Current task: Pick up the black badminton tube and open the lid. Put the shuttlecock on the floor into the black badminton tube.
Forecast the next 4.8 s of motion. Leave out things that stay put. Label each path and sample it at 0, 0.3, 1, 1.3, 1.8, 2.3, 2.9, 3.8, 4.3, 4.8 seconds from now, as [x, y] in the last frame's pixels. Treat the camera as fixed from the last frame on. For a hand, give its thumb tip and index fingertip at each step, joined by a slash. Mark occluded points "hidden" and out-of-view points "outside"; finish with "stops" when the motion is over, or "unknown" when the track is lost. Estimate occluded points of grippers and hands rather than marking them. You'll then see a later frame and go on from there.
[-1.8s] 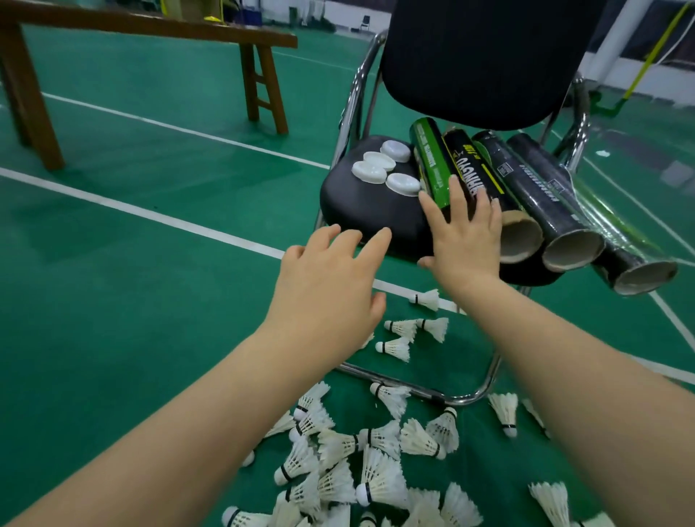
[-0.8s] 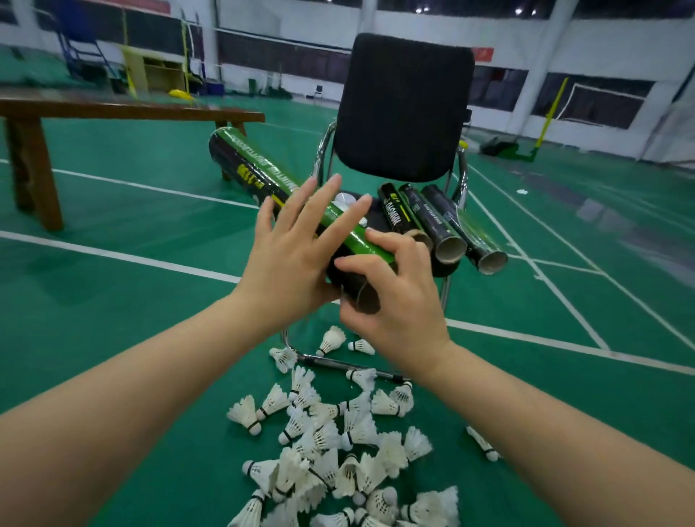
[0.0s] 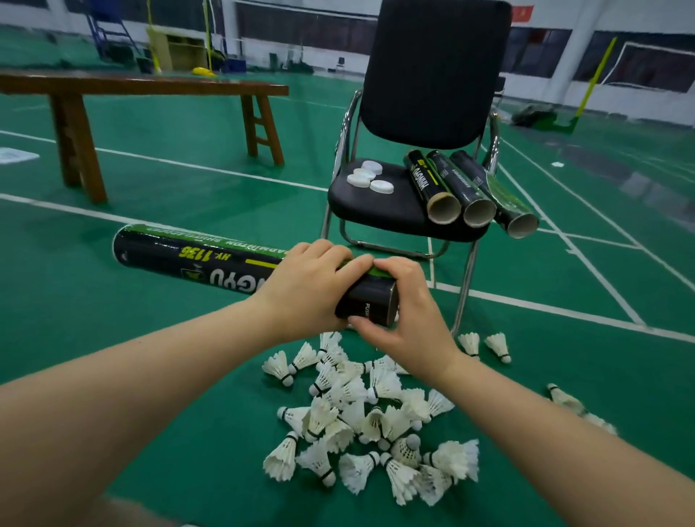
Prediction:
black and green shuttlecock tube: [255, 272] [273, 284] [306, 304] [306, 311] [275, 331] [268, 336] [267, 342] [277, 340] stops
white feather shuttlecock: hidden hidden hidden hidden hidden [374, 369] [368, 332] hidden hidden hidden
white feather shuttlecock: hidden hidden hidden hidden [374, 342] [374, 342] hidden hidden [381, 356] [370, 334]
left hand: [350, 315]/[363, 260] [349, 327]/[362, 280] [359, 337]/[370, 301] [355, 340]/[363, 308] [333, 347]/[332, 315] [326, 352]/[327, 323] [333, 361]/[335, 332] [344, 359]/[343, 328] [333, 361]/[331, 336] [336, 367]/[337, 341]
right hand: [353, 314]/[371, 261] [353, 322]/[368, 277] [362, 330]/[375, 299] [357, 333]/[368, 306] [370, 347]/[373, 343] [354, 369]/[356, 378] [379, 319]/[381, 338] [369, 323]/[357, 332] [384, 352]/[396, 354] [386, 326]/[378, 340]

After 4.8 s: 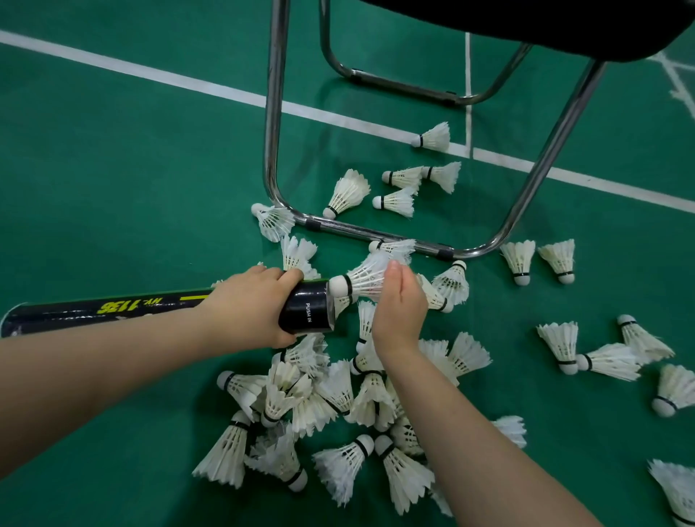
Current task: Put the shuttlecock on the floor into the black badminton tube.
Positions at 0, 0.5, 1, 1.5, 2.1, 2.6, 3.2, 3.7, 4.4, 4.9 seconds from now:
black and green shuttlecock tube: [168, 308] [170, 303] [184, 295] [191, 293] [161, 304] [270, 323] [282, 333] [280, 322] [278, 323] [281, 333]
white feather shuttlecock: [395, 250] [395, 250] [395, 250] [391, 250] [364, 271] [296, 300] hidden hidden hidden hidden
white feather shuttlecock: [366, 321] [366, 321] [366, 321] [366, 321] [366, 321] [366, 321] [366, 321] [366, 321] [350, 304] hidden
left hand: [301, 333]/[305, 280] [298, 327]/[301, 276] [313, 311]/[312, 262] [306, 308]/[304, 263] [286, 323]/[281, 277] [276, 358]/[269, 300] [284, 364]/[277, 310] [286, 355]/[274, 301] [287, 357]/[268, 307] [284, 361]/[274, 310]
right hand: [395, 260]/[379, 289] [295, 302]/[287, 305] [376, 252]/[358, 265] [389, 249]/[407, 248] [381, 262]/[376, 281] [291, 315]/[274, 338] [263, 326]/[261, 336] [374, 314]/[378, 284] [375, 294]/[375, 291] [276, 351]/[269, 342]

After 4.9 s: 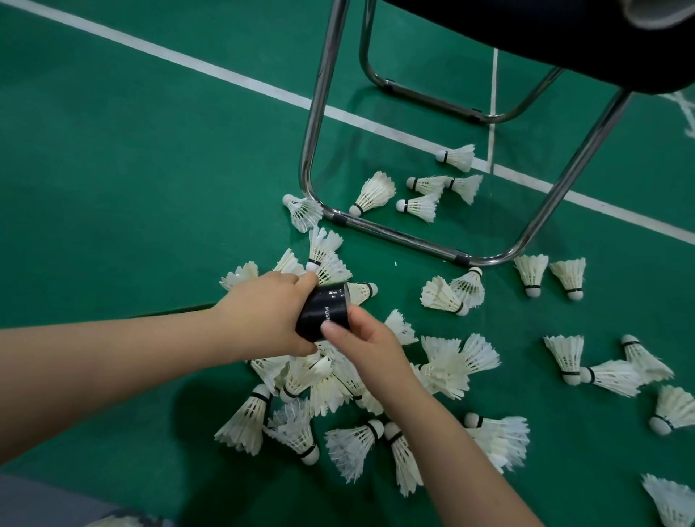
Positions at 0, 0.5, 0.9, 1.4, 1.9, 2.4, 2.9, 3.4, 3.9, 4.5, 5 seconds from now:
black and green shuttlecock tube: [319, 312] [202, 322] [332, 325] [321, 326] [322, 330] [169, 336] [259, 324] [253, 317] [276, 315] [283, 317] [274, 298]
white feather shuttlecock: [400, 328] [400, 328] [400, 328] [409, 323] [355, 334] hidden hidden hidden hidden hidden hidden
left hand: [321, 337]/[313, 290] [334, 355]/[333, 304] [334, 350]/[330, 300] [323, 357]/[312, 308] [322, 363]/[315, 310] [304, 380]/[308, 323] [259, 355]/[251, 308] [255, 347]/[239, 306] [276, 346]/[264, 301] [285, 345]/[280, 297] [275, 330]/[262, 284]
right hand: [319, 324]/[314, 316] [333, 313]/[327, 320] [402, 337]/[413, 311] [423, 314]/[412, 321] [363, 356]/[333, 331] [303, 403]/[285, 379] [332, 288]/[329, 284] [329, 289]/[328, 301] [337, 282]/[322, 307] [264, 334]/[252, 328] [333, 257]/[326, 259]

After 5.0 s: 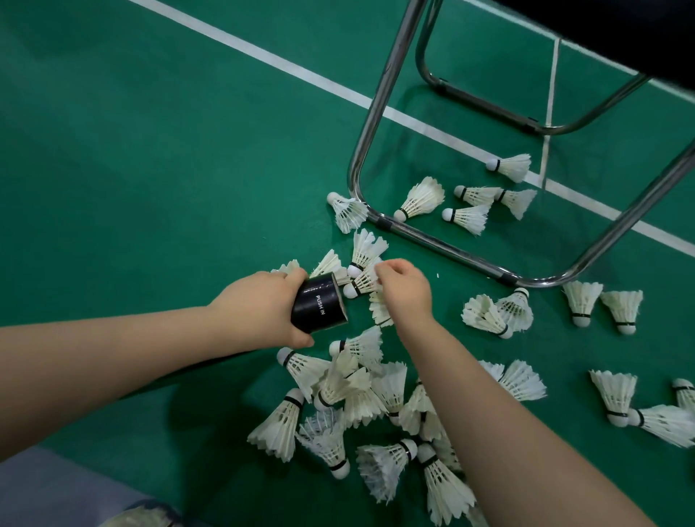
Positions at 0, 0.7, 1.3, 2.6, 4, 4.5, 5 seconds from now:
black and green shuttlecock tube: [316, 304] [320, 294] [337, 305] [326, 320] [348, 338] [209, 319] [199, 291]
white feather shuttlecock: [364, 280] [365, 277] [370, 294] hidden hidden hidden hidden
left hand: [315, 339]/[303, 288] [322, 327]/[306, 281] [339, 340]/[324, 290] [327, 358]/[311, 305] [353, 381]/[344, 322] [338, 281]/[312, 236] [311, 238]/[281, 206]
right hand: [378, 266]/[371, 267] [379, 266]/[380, 262] [379, 284]/[369, 304] [384, 341]/[384, 337] [350, 389]/[333, 372] [376, 212]/[361, 240] [328, 206]/[327, 205]

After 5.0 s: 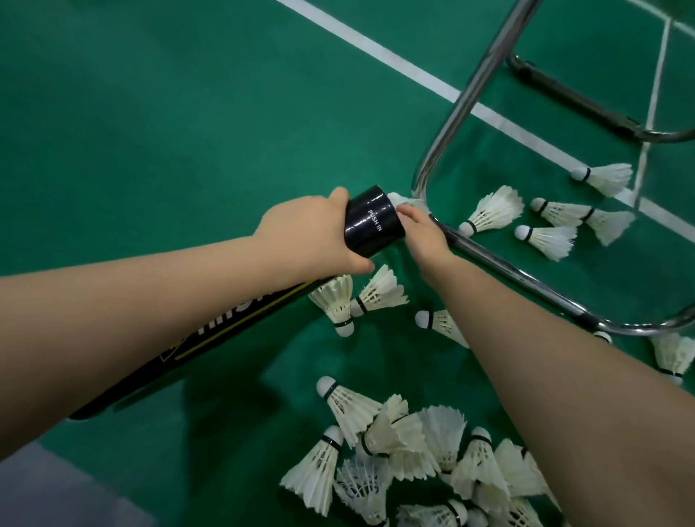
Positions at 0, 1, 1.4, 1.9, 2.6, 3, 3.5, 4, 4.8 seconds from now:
black and green shuttlecock tube: [239, 312] [240, 327] [266, 369] [320, 477] [289, 483] [280, 485] [256, 474] [251, 473] [241, 479]
white feather shuttlecock: [408, 204] [415, 210] [454, 268] hidden hidden hidden hidden hidden hidden
white feather shuttlecock: [442, 432] [442, 432] [442, 432] [442, 432] [442, 432] [437, 440] [499, 398] [458, 400] [477, 464]
left hand: [376, 259]/[342, 214] [377, 277]/[346, 233] [427, 331]/[392, 272] [518, 473]/[494, 386] [469, 483]/[450, 386] [465, 475]/[445, 379] [437, 458]/[418, 363] [434, 457]/[411, 360] [429, 466]/[410, 365]
right hand: [391, 213]/[387, 208] [434, 209]/[439, 221] [479, 270]/[489, 285] [558, 426]/[522, 425] [557, 420]/[534, 412] [443, 436]/[434, 406] [541, 384]/[520, 398] [482, 405]/[477, 383] [365, 523]/[356, 470]

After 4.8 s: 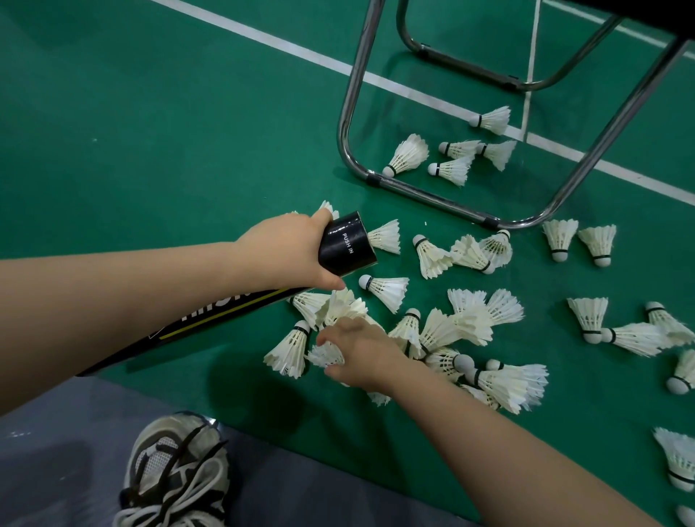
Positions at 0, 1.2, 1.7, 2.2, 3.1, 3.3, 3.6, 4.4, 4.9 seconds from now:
black and green shuttlecock tube: [223, 306] [207, 333] [200, 335] [224, 335] [292, 328] [306, 335] [327, 337] [342, 329] [389, 267]
white feather shuttlecock: [326, 355] [351, 347] [403, 272] [369, 255] hidden hidden hidden hidden hidden
white feather shuttlecock: [521, 380] [521, 380] [521, 380] [521, 380] [521, 380] [521, 380] [521, 380] [579, 319] [597, 222]
left hand: [347, 284]/[328, 229] [336, 313]/[320, 258] [337, 308]/[318, 254] [347, 317]/[333, 267] [416, 327]/[405, 269] [426, 343]/[417, 286] [441, 348]/[433, 292] [456, 347]/[448, 293] [517, 289]/[499, 232]
right hand: [326, 363]/[318, 337] [360, 339]/[367, 354] [427, 263]/[429, 295] [367, 262]/[349, 282] [501, 297]/[491, 307] [509, 322]/[498, 327] [557, 361]/[567, 360] [610, 309]/[592, 331] [629, 198]/[595, 228]

